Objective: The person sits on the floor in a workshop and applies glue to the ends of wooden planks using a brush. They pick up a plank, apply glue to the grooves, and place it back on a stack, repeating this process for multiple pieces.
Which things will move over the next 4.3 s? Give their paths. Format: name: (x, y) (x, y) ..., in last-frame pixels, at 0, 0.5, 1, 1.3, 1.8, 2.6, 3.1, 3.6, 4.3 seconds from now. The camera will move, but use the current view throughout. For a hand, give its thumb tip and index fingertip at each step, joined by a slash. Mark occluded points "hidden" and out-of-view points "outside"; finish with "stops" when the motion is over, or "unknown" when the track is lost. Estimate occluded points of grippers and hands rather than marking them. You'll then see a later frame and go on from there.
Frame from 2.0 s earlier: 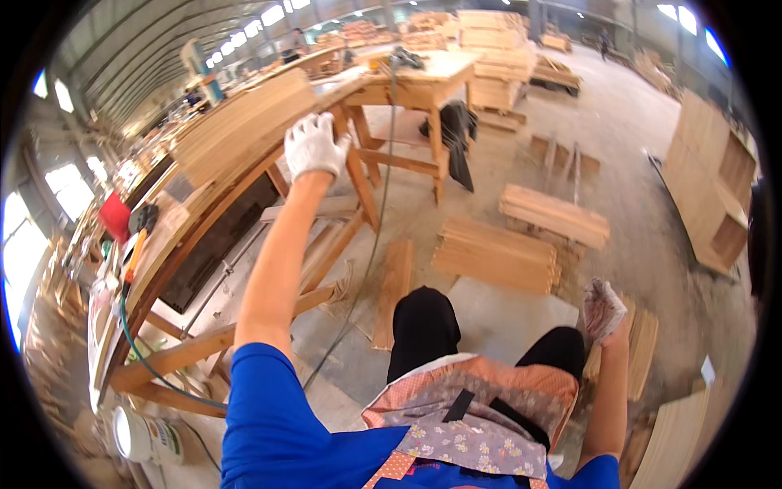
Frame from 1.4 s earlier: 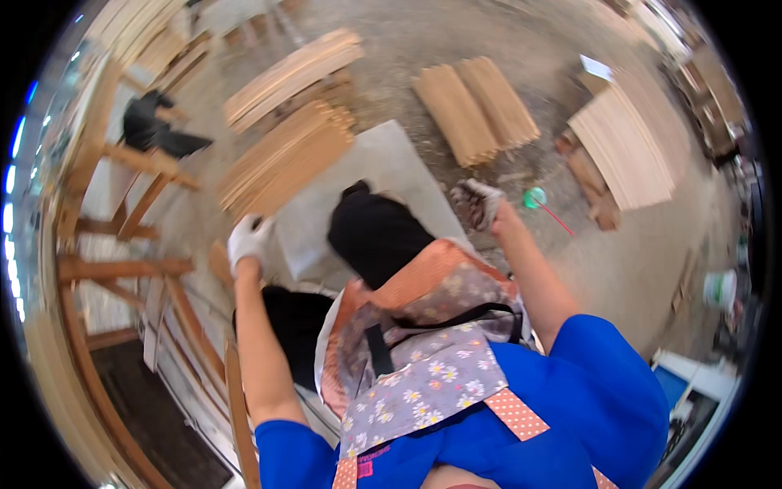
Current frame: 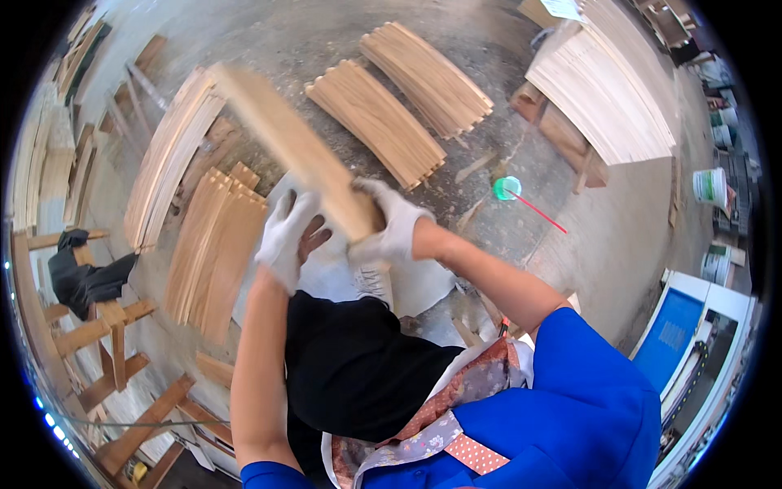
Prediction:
wooden plank with notched ends: (297, 153) (302, 219) (302, 203) (325, 198) (418, 169) (394, 201) (323, 199) (334, 197) (355, 194)
wooden plank with notched ends: (428, 78) (428, 78) (438, 90) (338, 125) (450, 182) (408, 206) (325, 194) (338, 191) (360, 189)
left hand: (297, 206)/(295, 198) (284, 236)/(284, 219) (293, 230)/(292, 210) (301, 174)/(318, 157) (413, 196)/(434, 156) (391, 225)/(390, 197) (316, 200)/(324, 175) (331, 192)/(342, 169) (353, 191)/(363, 172)
right hand: (363, 246)/(367, 181) (456, 128)/(482, 86) (461, 155)/(460, 137) (431, 266)/(460, 167) (577, 250)/(569, 209) (535, 242)/(496, 227) (538, 212)/(527, 221) (539, 190)/(535, 194) (540, 198)/(532, 201)

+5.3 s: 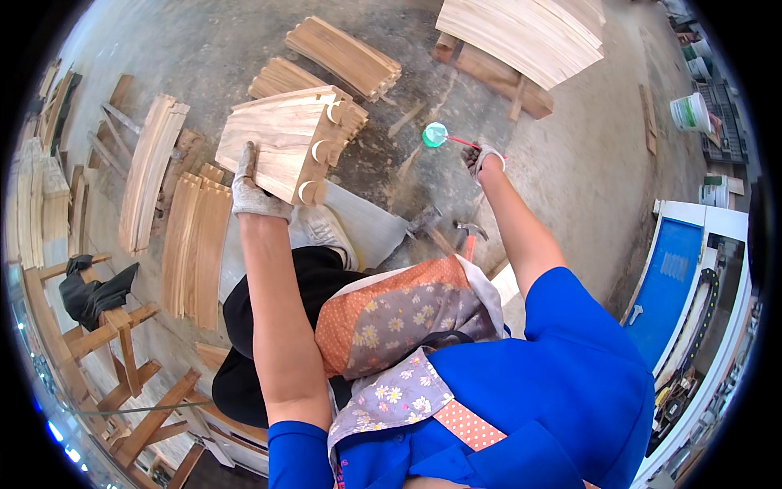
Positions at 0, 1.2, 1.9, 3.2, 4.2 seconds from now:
wooden plank with notched ends: (297, 147) hidden (277, 139) stops
wooden plank with notched ends: (283, 141) hidden (264, 136) (256, 138) (256, 140)
red-handled glue brush: (468, 144) (250, 319) (201, 379) (145, 432) (229, 313)
right hand: (480, 140)/(473, 144) (520, 158)/(502, 136) (520, 161)/(502, 138) (488, 181)/(469, 164) (525, 122)/(497, 119)

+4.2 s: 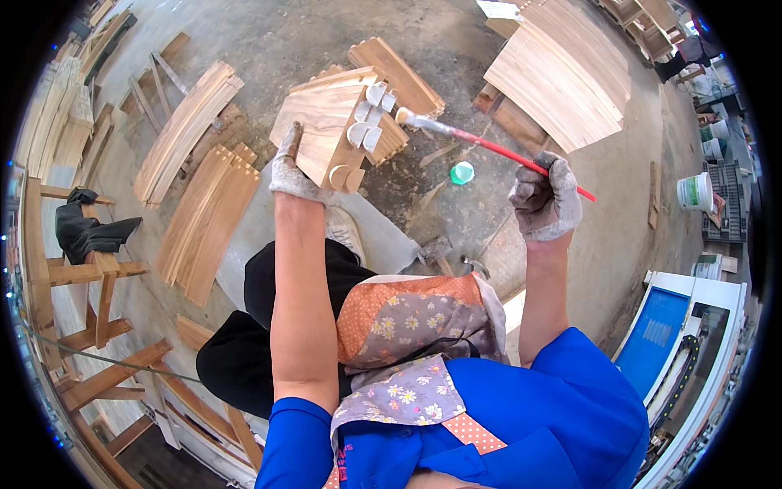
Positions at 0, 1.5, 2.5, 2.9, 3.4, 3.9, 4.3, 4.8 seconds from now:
red-handled glue brush: (497, 149) (446, 178) (492, 183) (478, 182) (492, 167) (460, 172) (457, 183) (478, 182)
left hand: (295, 123)/(318, 112) (294, 125)/(309, 114) (291, 127)/(310, 122) (294, 129)/(310, 124) (305, 123)/(326, 116) (297, 129)/(313, 124) (291, 129)/(309, 124) (288, 128)/(305, 124)
right hand: (558, 164)/(537, 158) (507, 183)/(485, 174) (502, 176)/(495, 180) (487, 176)/(480, 180) (519, 185)/(512, 184) (512, 186)/(497, 172) (508, 196)/(493, 183) (524, 196)/(510, 183)

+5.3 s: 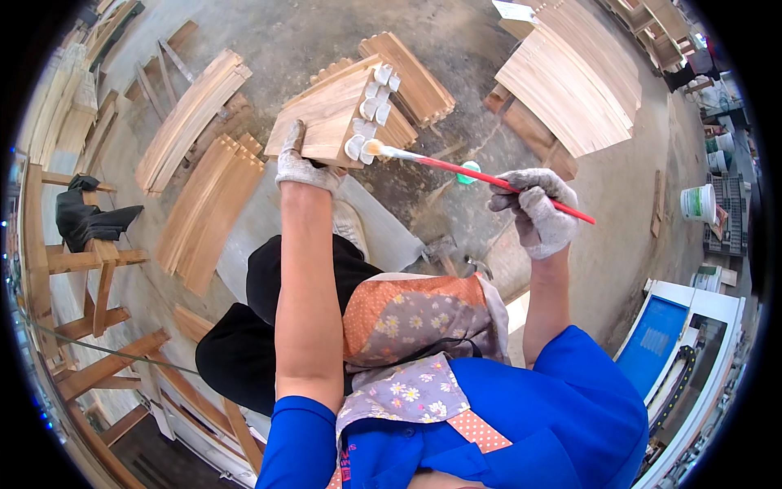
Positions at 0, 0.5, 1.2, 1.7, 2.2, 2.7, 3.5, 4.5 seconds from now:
wooden plank with notched ends: (337, 120) (283, 88) (368, 102) (368, 118) (358, 128) (351, 136) (368, 136) (336, 138)
wooden plank with notched ends: (324, 115) (279, 79) (368, 115) (361, 129) (349, 142) (344, 148) (359, 147) (332, 152)
red-handled glue brush: (480, 176) (604, 117) (468, 83) (426, 93) (432, 110) (451, 129) (466, 140) (484, 183)
left hand: (297, 119)/(318, 113) (325, 99)/(292, 91) (355, 119)/(328, 75) (342, 98)/(349, 95) (332, 106)/(339, 106) (320, 116)/(337, 115) (333, 116)/(343, 119) (313, 117)/(332, 120)
right hand: (539, 189)/(523, 178) (612, 143)/(595, 101) (459, 123)/(451, 90) (389, 94)/(403, 90) (397, 93)/(392, 78) (414, 171)/(410, 127) (426, 182)/(425, 138) (492, 176)/(484, 180)

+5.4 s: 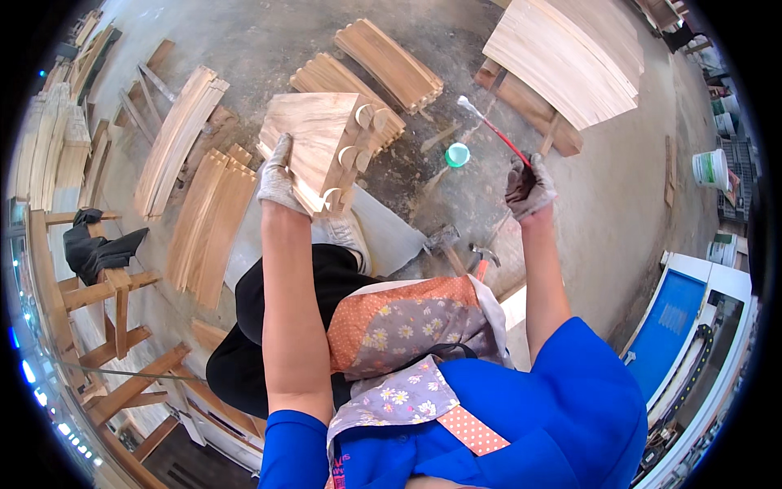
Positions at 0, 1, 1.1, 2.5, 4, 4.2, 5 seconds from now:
wooden plank with notched ends: (313, 144) (304, 144) (303, 144) (294, 152) (308, 132) (306, 132) (299, 135)
red-handled glue brush: (503, 138) (473, 149) (472, 149) (493, 161) (477, 169) (458, 168) (439, 182)
left hand: (287, 136)/(303, 129) (277, 140)/(295, 126) (277, 141)/(295, 127) (269, 149)/(290, 135) (280, 141)/(295, 131) (280, 141)/(297, 130) (273, 142)/(293, 129)
right hand: (537, 159)/(526, 157) (541, 176)/(523, 154) (534, 174)/(516, 153) (500, 154)/(494, 158) (528, 187)/(508, 164) (518, 187)/(499, 165) (496, 198)/(481, 178)

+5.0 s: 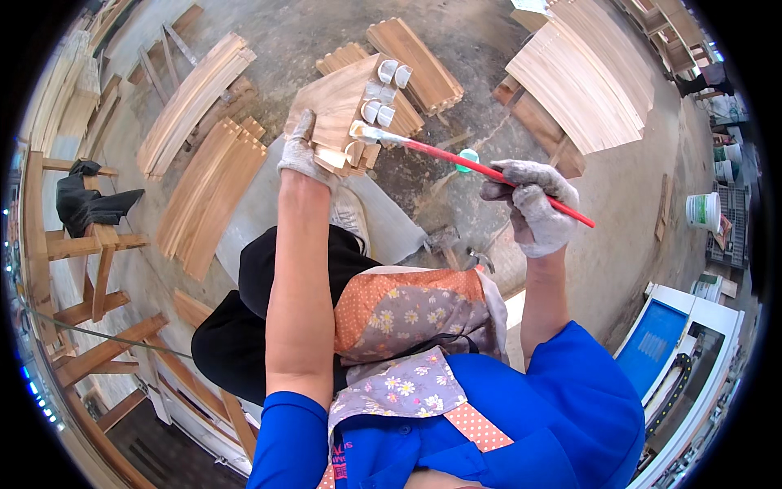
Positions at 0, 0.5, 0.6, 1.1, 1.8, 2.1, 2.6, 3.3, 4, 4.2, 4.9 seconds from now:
wooden plank with notched ends: (335, 108) (332, 105) (328, 105) (325, 104) (321, 115) (309, 126) (116, 148) (294, 226) (330, 229) stops
wooden plank with notched ends: (345, 120) (341, 117) (338, 117) (335, 114) (331, 126) (319, 137) (119, 169) (281, 214) (317, 218) (293, 196) (281, 198)
red-handled glue brush: (477, 167) (481, 183) (496, 179) (482, 174) (493, 155) (511, 163) (557, 184) (500, 169) stops
left hand: (307, 109)/(329, 101) (307, 110)/(329, 102) (305, 111)/(327, 102) (297, 114)/(323, 103) (299, 116)/(323, 106) (290, 122)/(317, 107) (136, 147)/(119, 153) (271, 241)/(264, 227) (305, 222)/(306, 218) (278, 203)/(278, 200) (179, 174)/(151, 188)
right hand: (526, 189)/(514, 171) (533, 202)/(518, 189) (545, 200)/(531, 186) (537, 199)/(523, 183) (532, 175)/(519, 157) (539, 170)/(523, 153) (571, 181)/(566, 174) (509, 160)/(503, 167) (474, 228)/(472, 232) (468, 241)/(467, 243) (429, 232)/(430, 233)

